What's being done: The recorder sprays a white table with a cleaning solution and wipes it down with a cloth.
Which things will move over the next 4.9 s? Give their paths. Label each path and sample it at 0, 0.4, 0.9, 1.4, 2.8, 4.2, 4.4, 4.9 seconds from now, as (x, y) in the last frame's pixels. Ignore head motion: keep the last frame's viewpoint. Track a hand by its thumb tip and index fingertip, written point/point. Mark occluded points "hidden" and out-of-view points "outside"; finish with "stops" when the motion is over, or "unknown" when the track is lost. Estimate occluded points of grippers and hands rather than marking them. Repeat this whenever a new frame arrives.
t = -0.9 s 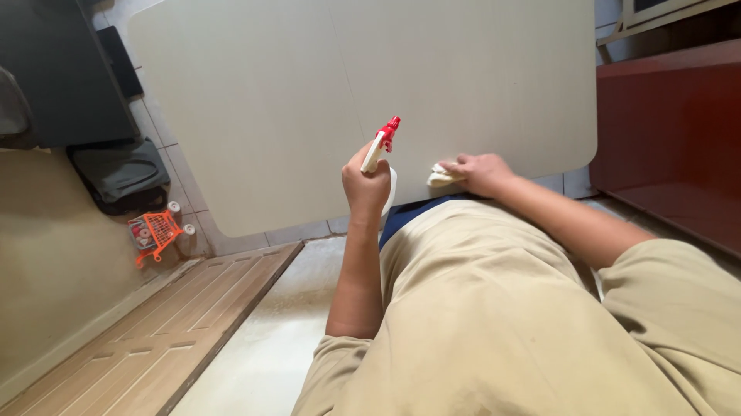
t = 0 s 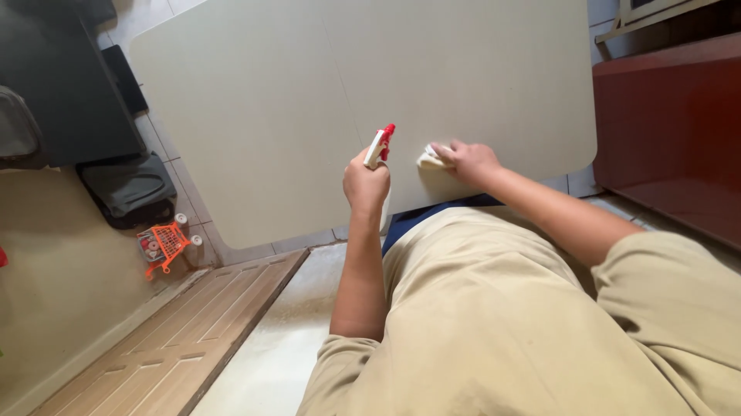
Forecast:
white spray bottle with red nozzle: (380, 164) (367, 153) (382, 144) (379, 143) stops
small white cloth: (433, 157) (433, 164) (441, 144) (468, 51) (412, 71) (462, 158) (498, 114) (446, 104)
left hand: (377, 170)/(386, 154) (373, 153)/(378, 145) (387, 148)/(393, 135) (376, 154)/(383, 134) (374, 153)/(371, 128) stops
right hand: (448, 165)/(433, 145) (445, 172)/(434, 154) (457, 158)/(449, 136) (469, 75)/(491, 44) (428, 97)/(421, 67) (480, 163)/(465, 148) (513, 135)/(510, 107) (461, 129)/(454, 102)

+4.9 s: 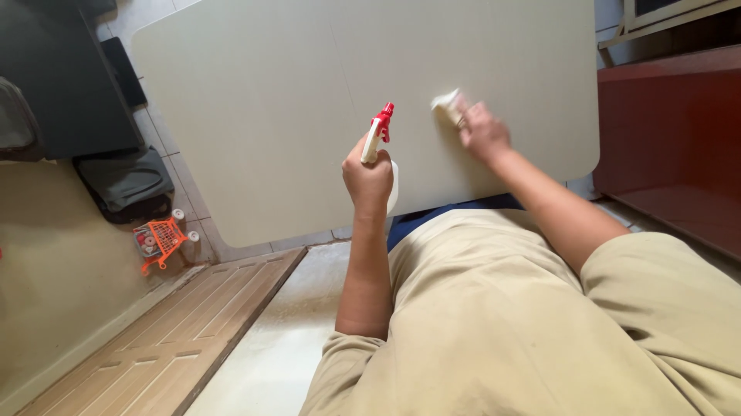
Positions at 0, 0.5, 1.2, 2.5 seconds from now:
small white cloth: (449, 105) (486, 93) (439, 163) (496, 124)
left hand: (380, 158)/(376, 131) (379, 144)/(372, 122) (380, 134)/(371, 117) (387, 132)/(382, 119)
right hand: (464, 131)/(458, 104) (504, 114)/(503, 92) (457, 167)/(438, 154) (519, 134)/(507, 122)

